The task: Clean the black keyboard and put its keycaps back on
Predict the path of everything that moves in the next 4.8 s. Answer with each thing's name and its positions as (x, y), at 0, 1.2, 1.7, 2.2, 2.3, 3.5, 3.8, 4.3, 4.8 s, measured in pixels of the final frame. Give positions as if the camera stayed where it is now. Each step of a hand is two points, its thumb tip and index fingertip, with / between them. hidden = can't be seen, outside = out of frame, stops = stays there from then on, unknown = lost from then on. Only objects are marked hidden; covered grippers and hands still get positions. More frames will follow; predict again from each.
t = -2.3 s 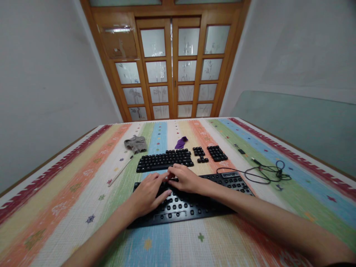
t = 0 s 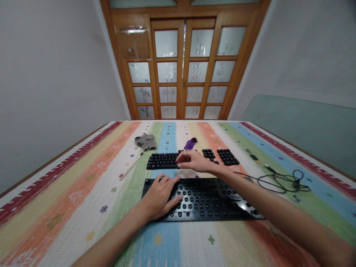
black keycap: (178, 163) (184, 181) (184, 181) hidden hidden hidden hidden hidden hidden
black keycap: (181, 152) (181, 152) (181, 152) (181, 152) (180, 151) (186, 173) (186, 178) stops
left hand: (182, 195)/(182, 180) (184, 196)/(183, 179) (186, 199)/(184, 180) (186, 203)/(184, 181) (186, 204)/(184, 181) (185, 201)/(185, 179) (185, 199)/(185, 177) (190, 197)/(191, 175) (191, 193)/(192, 173)
right hand: (178, 166)/(177, 163) (185, 182)/(183, 180) (184, 182)/(183, 181) (180, 152)/(179, 153) (180, 150)/(179, 151) (186, 173)/(186, 171) (188, 178)/(187, 177) (189, 178)/(188, 179) (189, 179)/(189, 180)

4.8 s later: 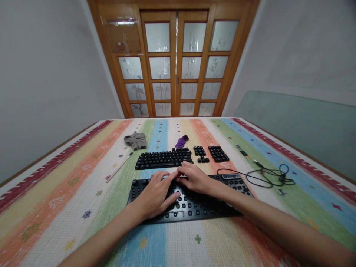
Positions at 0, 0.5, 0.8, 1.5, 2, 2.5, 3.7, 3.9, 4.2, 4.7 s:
black keycap: (174, 150) (174, 150) (174, 150) (173, 149) (173, 148) (182, 170) (182, 177) stops
left hand: (179, 193)/(180, 173) (180, 196)/(178, 176) (180, 197)/(178, 178) (180, 198)/(178, 180) (179, 199)/(178, 180) (178, 196)/(177, 177) (182, 197)/(182, 178) stops
right hand: (178, 179)/(177, 180) (180, 179)/(178, 180) (181, 166)/(176, 167) (175, 148)/(173, 149) (175, 148)/(173, 148) (183, 170)/(182, 168) (184, 179)/(182, 180) stops

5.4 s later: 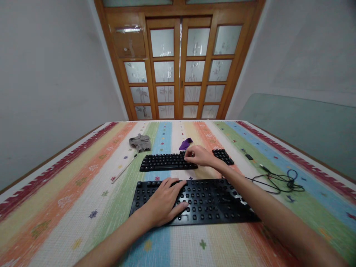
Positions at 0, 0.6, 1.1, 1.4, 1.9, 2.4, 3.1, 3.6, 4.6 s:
black keycap: (182, 152) (181, 152) (181, 150) (188, 165) (193, 179) (193, 179) (192, 182) hidden hidden
left hand: (187, 204)/(188, 184) (187, 204)/(188, 182) (187, 204)/(188, 182) (186, 202)/(187, 181) (189, 196)/(189, 176) (194, 194)/(196, 182) (192, 197)/(194, 181) (193, 200)/(194, 183) (194, 202)/(194, 182)
right hand: (187, 159)/(185, 160) (183, 151)/(181, 153) (182, 151)/(180, 150) (187, 168)/(187, 165) (194, 180)/(193, 177) (197, 182)/(193, 181) (194, 180)/(190, 178) (188, 151)/(185, 152) (191, 151)/(190, 151)

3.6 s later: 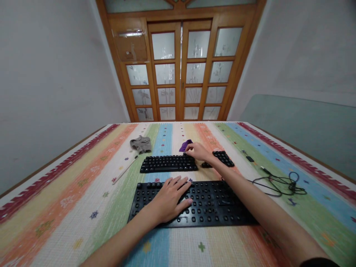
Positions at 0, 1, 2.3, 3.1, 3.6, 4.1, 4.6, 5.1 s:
black keycap: (185, 154) (189, 153) (198, 180) (199, 181) hidden hidden hidden hidden
left hand: (192, 202)/(193, 185) (193, 204)/(193, 184) (198, 197)/(199, 181) (199, 196)/(200, 183) (199, 199)/(199, 185) (201, 201)/(199, 186) (204, 202)/(199, 187) (202, 199)/(198, 188)
right hand: (187, 153)/(185, 154) (191, 153)/(190, 153) (198, 179)/(197, 180) (201, 181)/(197, 184) (200, 185)/(192, 186) (195, 162)/(193, 163) (189, 152)/(187, 154) (187, 152)/(184, 152)

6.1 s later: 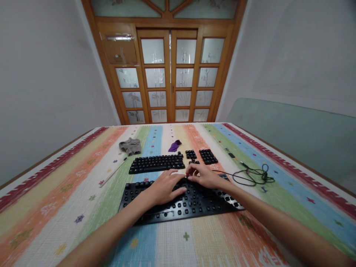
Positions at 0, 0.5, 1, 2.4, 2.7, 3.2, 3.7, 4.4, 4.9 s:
black keycap: (179, 153) (179, 153) (179, 153) (178, 151) (179, 148) (190, 169) (190, 176) stops
left hand: (186, 190)/(187, 179) (187, 187)/(189, 178) (188, 188)/(190, 179) (192, 192)/(187, 186) (192, 192)/(188, 186) (189, 187)/(188, 179) (189, 185)/(191, 177) (190, 184)/(191, 180) (191, 186)/(194, 178)
right hand: (189, 178)/(188, 176) (191, 179)/(189, 178) (192, 181)/(189, 179) (179, 150)/(178, 152) (180, 148)/(178, 148) (190, 168)/(190, 170) (191, 176)/(191, 177) stops

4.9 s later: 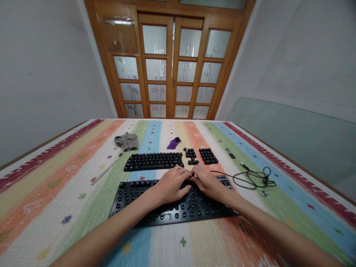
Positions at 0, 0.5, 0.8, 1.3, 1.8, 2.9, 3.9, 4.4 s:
left hand: (190, 187)/(193, 179) (191, 188)/(194, 181) (191, 189)/(194, 182) (189, 193)/(192, 179) (141, 165)/(143, 158) (121, 160)/(126, 160) (123, 160)/(131, 159) (130, 153)/(129, 149)
right hand: (191, 176)/(192, 180) (192, 178)/(192, 181) (192, 179)/(192, 180) (189, 182)/(190, 179) (187, 187)/(181, 175) (190, 189)/(195, 163) (181, 198)/(175, 181) (183, 200)/(176, 181)

